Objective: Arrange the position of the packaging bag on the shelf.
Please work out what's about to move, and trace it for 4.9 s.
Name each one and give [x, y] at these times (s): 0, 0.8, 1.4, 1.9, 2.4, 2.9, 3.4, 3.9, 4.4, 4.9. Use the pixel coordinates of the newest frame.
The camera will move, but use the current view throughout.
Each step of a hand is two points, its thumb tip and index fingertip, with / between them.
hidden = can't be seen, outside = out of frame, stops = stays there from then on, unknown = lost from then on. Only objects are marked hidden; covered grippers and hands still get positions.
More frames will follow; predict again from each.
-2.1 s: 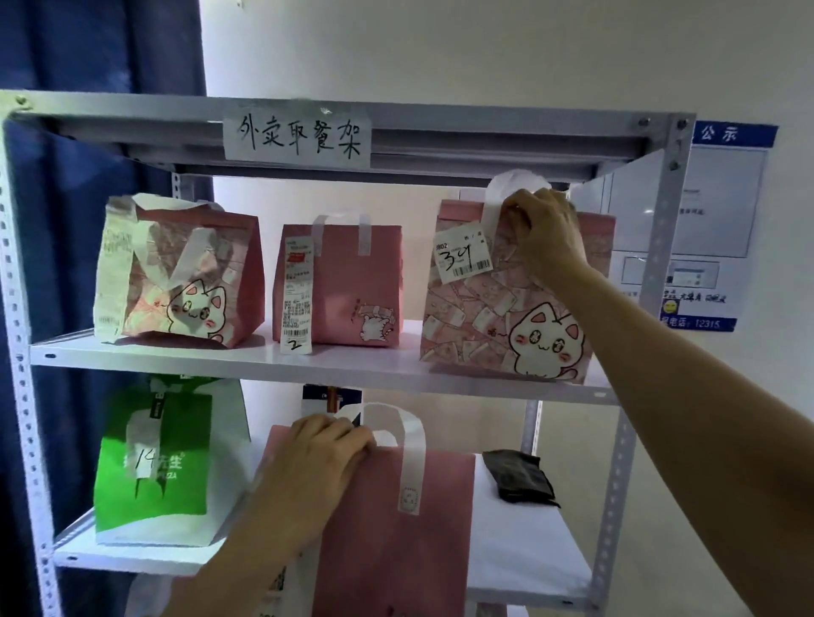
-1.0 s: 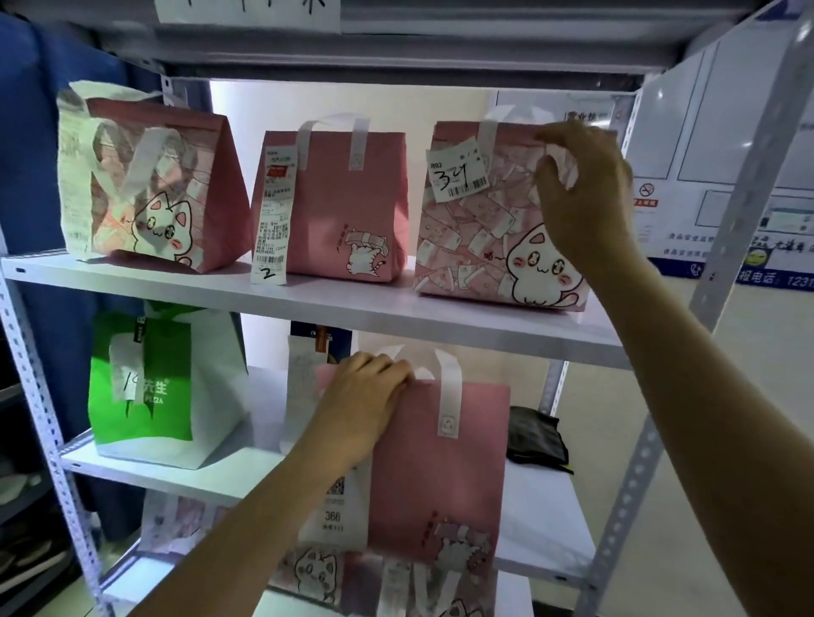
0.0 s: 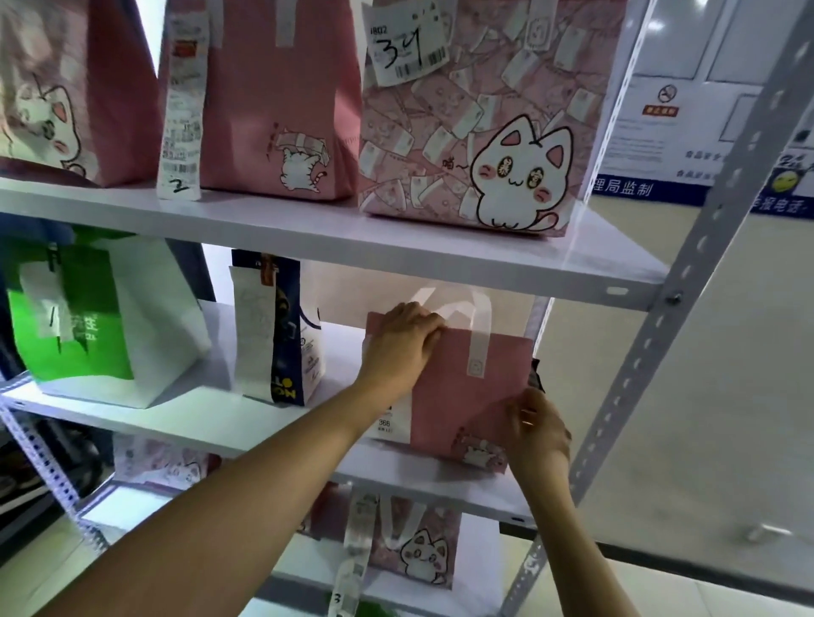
plain pink bag with receipt 366: [448, 392] [493, 388] stops
green and white pizza bag: [99, 315] [99, 315] [99, 315] [99, 315] [89, 313] [188, 310] [254, 319] [185, 304] stops
dark blue paper bag with long receipt: [276, 328] [276, 328] [276, 328] [249, 319] [282, 328] [273, 360] [276, 415] [190, 412] [122, 346] [118, 330]
left hand: [437, 331]/[440, 323] [396, 372]/[402, 349] [214, 372]/[225, 352] [43, 359]/[44, 337] [42, 344]/[50, 336] [143, 344]/[162, 333] [218, 347]/[236, 342] [128, 381]/[151, 372] outside [37, 372]/[40, 366]
right hand: [515, 400]/[510, 391] [469, 426]/[482, 388] [299, 395]/[308, 365] [270, 346]/[279, 331] [294, 364]/[298, 362] [283, 393]/[267, 387] [273, 453]/[265, 442] [196, 439]/[175, 428] [119, 352]/[115, 348] [101, 356]/[99, 348]

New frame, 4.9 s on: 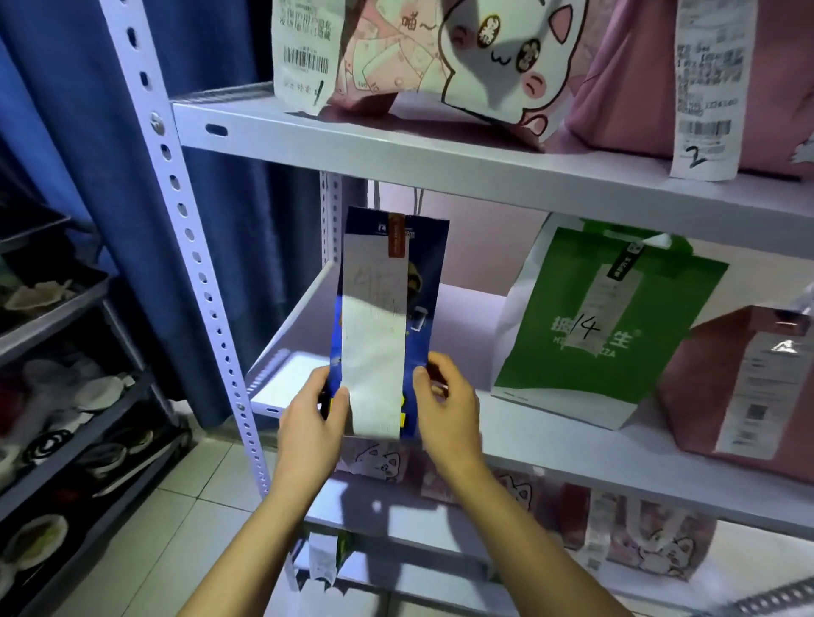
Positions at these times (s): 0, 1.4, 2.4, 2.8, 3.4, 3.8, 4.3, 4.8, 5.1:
plain pink bag with receipt 366: [750, 388] [750, 388] [750, 388] [750, 388] [750, 388] [750, 388] [714, 374] [707, 378] [706, 381]
green and white pizza bag: [604, 324] [604, 324] [590, 327] [551, 325] [539, 320] stops
dark blue paper bag with long receipt: [384, 324] [357, 293] [354, 283] stops
left hand: [343, 387]/[347, 379] [316, 338]/[325, 319] [516, 383]/[500, 353] [487, 391]/[473, 354] [490, 397]/[477, 367] [593, 424]/[598, 401] [724, 453]/[706, 414] [753, 444]/[741, 404] [750, 439]/[740, 410]
right hand: [420, 368]/[412, 357] [425, 370]/[426, 343] [595, 416]/[617, 386] [574, 419]/[605, 386] [577, 424]/[610, 390] [705, 454]/[718, 417] outside outside outside

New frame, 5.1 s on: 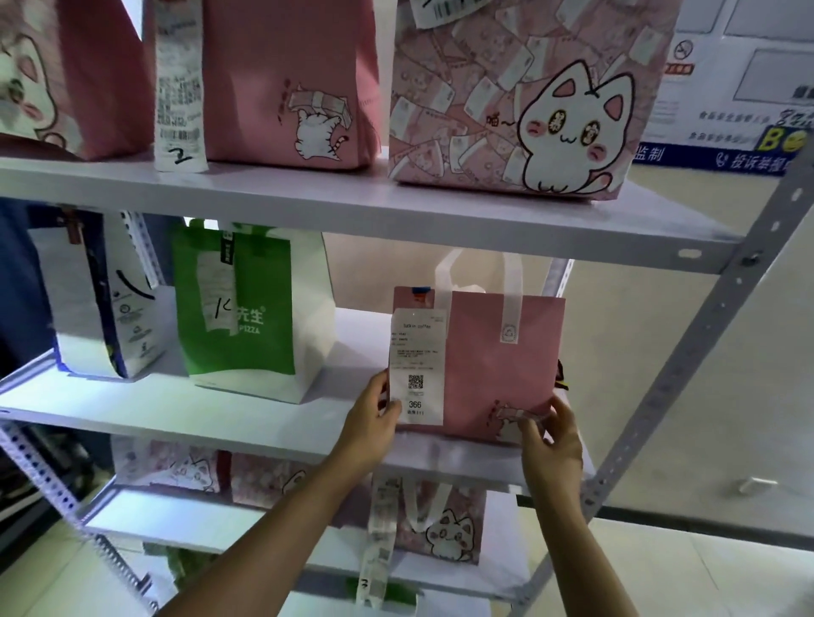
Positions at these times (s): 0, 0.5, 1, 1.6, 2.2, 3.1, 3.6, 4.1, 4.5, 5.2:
plain pink bag with receipt 366: [474, 364] [465, 387] [448, 443] [352, 606] outside outside outside outside outside outside
pink cat-pattern bag with long receipt 3: [430, 519] [430, 519] [430, 519] [430, 519] [430, 519] [430, 519] [430, 519] [430, 519] [430, 519] [436, 494]
left hand: [395, 397]/[398, 373] [358, 393]/[363, 396] [272, 458]/[271, 472] [106, 616]/outside outside outside outside outside outside outside
right hand: [525, 414]/[543, 395] [527, 411]/[512, 420] [483, 497]/[471, 506] outside outside outside outside outside outside [462, 522]/[490, 520]

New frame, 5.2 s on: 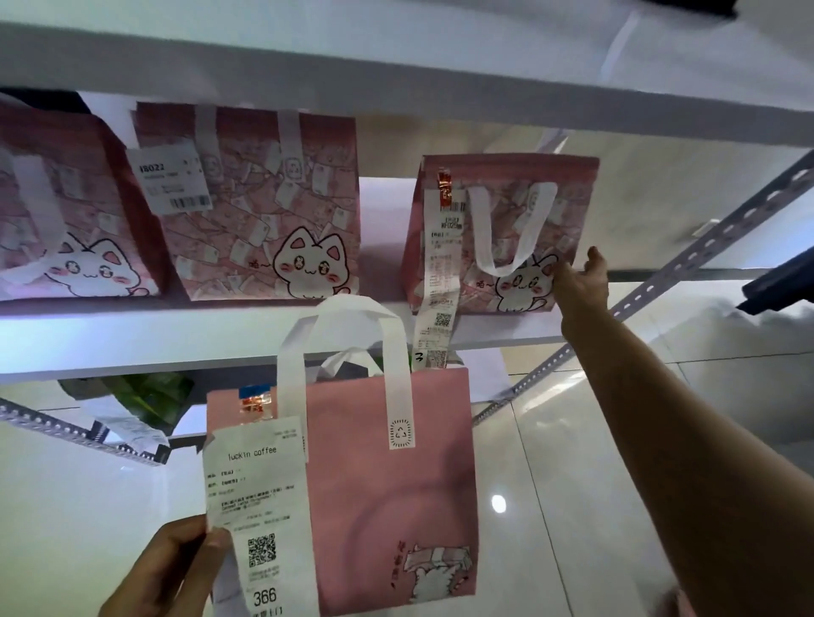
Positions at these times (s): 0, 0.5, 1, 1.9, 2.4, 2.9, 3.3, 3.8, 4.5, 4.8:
plain pink bag with receipt 366: [343, 496] [489, 520] hidden hidden outside hidden hidden hidden hidden hidden
pink cat-pattern bag with long receipt 3: [502, 235] [530, 272] [746, 413] [695, 550] [597, 478] [692, 449] outside hidden hidden hidden
left hand: [227, 541]/[240, 534] [264, 540]/[282, 535] [329, 437]/[347, 438] [431, 263]/[429, 259] [449, 281]/[451, 273] [498, 369]/[527, 359] outside unknown
right hand: [553, 257]/[580, 252] [613, 279]/[599, 287] outside [799, 599]/[778, 587] [700, 518]/[689, 511] outside/[809, 499] outside unknown

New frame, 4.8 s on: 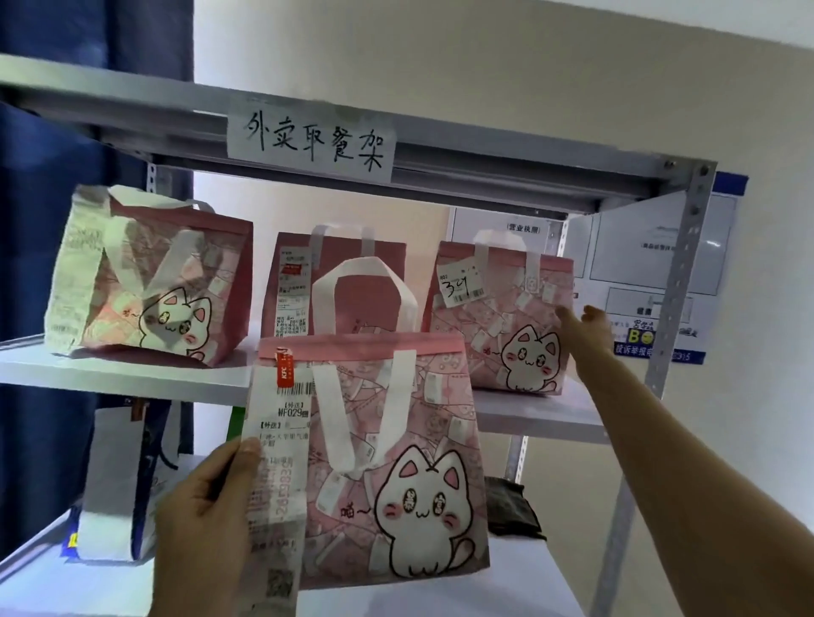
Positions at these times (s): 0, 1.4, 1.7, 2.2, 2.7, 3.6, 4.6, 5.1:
pink cat-pattern bag with square label 39: [499, 318] [637, 488] [568, 573] [491, 525] [466, 505] hidden [465, 524] [465, 524]
pink cat-pattern bag with long receipt 3: [366, 461] outside outside outside outside [512, 616] [502, 341] [504, 329]
left hand: [258, 442]/[264, 443] [226, 616]/[242, 613] outside outside outside [378, 557]/[383, 538] [435, 353]/[439, 329] [441, 363]/[442, 342]
right hand: [555, 312]/[577, 314] [744, 569]/[735, 565] outside [555, 542]/[549, 548] [521, 510]/[516, 517] [643, 587]/[632, 553] [580, 365]/[581, 355] [574, 367]/[575, 349]

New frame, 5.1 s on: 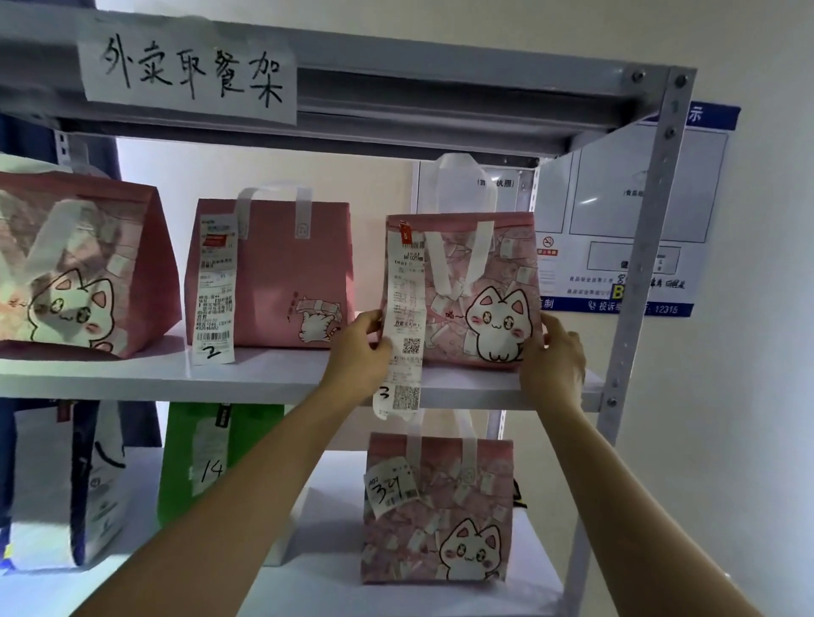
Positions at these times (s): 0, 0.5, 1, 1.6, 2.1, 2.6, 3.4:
pink cat-pattern bag with long receipt 3: [460, 293] [461, 291] [456, 324] [456, 324] hidden hidden hidden
left hand: [387, 337]/[389, 312] [379, 350]/[387, 317] [368, 459]/[382, 435] outside outside outside outside
right hand: [539, 330]/[541, 311] [534, 342]/[550, 327] [492, 459]/[492, 431] outside/[334, 590] outside outside outside

